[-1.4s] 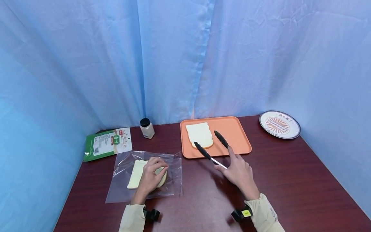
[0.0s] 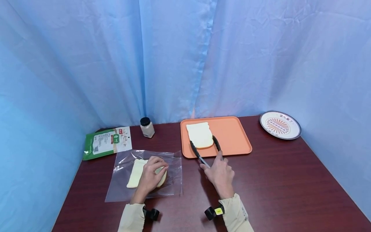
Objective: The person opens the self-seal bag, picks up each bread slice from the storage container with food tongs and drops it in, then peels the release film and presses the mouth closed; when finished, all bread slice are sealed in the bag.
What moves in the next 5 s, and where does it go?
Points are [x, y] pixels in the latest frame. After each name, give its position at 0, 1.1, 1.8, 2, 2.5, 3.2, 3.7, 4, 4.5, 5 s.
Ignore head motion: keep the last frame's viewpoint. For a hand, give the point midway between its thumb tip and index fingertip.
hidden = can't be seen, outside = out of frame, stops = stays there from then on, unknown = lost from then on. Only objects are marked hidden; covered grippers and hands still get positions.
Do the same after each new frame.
black-tipped metal food tongs: [211, 159] [215, 158] [222, 155] [226, 155] [234, 156] [241, 170] [239, 181] [235, 184] [231, 185] [225, 183]
white bread slice: [200, 135] [201, 132] [203, 130] [205, 129] [210, 130] [210, 144] [205, 159] [201, 165] [196, 168] [190, 169]
right hand: [214, 157] [217, 156] [223, 155] [227, 154] [235, 157] [243, 169] [243, 181] [239, 184] [234, 185] [228, 184]

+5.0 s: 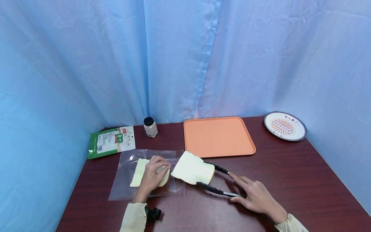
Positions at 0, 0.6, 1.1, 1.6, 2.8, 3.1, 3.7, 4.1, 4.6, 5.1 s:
black-tipped metal food tongs: [228, 184] [221, 182] [216, 179] [212, 176] [207, 173] [206, 173] [203, 172] [201, 171] [196, 171] [188, 172]
white bread slice: [192, 169] [185, 170] [182, 170] [178, 169] [174, 170] [172, 170] [170, 170] [167, 170] [162, 171] [154, 171]
right hand: [232, 185] [225, 182] [221, 179] [216, 176] [211, 173] [210, 173] [208, 172] [205, 172] [200, 171] [193, 172]

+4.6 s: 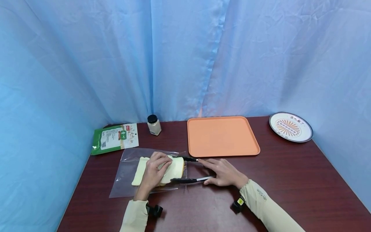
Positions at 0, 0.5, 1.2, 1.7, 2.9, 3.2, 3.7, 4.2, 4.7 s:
black-tipped metal food tongs: [199, 171] [191, 171] [185, 171] [184, 171] [184, 170] [186, 171] [193, 170] [206, 170] [222, 168]
white bread slice: [165, 169] [157, 170] [151, 170] stops
right hand: [203, 171] [196, 171] [190, 170] [188, 171] [189, 170] [191, 170] [198, 171] [210, 170] [226, 168]

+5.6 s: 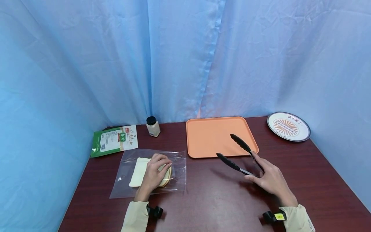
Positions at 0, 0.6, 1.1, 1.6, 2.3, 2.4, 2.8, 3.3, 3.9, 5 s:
black-tipped metal food tongs: [248, 163] [261, 159] [272, 158] [280, 158] [286, 160] [287, 160] [287, 163] [286, 164] [288, 168] [288, 168]
right hand: [250, 164] [264, 160] [274, 159] [282, 159] [289, 160] [290, 161] [290, 163] [288, 165] [281, 156] [228, 154]

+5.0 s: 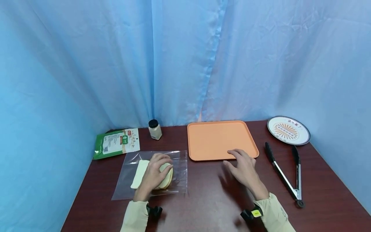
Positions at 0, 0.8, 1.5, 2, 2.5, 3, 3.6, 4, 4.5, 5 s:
left hand: [176, 163] [179, 146] [187, 151] stops
right hand: [228, 156] [200, 147] [188, 151] [187, 150] [188, 150] [188, 150] [189, 150] [193, 151] [196, 150] [202, 151]

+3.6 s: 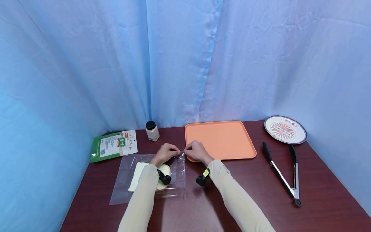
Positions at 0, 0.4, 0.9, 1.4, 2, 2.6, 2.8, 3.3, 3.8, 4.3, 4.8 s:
thin clear release film strip: [183, 174] [183, 173] [183, 172] [182, 172] [187, 171] [193, 169] [194, 168] [203, 168] [213, 168] [223, 172] [226, 173]
right hand: [187, 151] [190, 152] [193, 151] [199, 152] [206, 152] [214, 150] [216, 150] [224, 151] [234, 152] [245, 157] [249, 160]

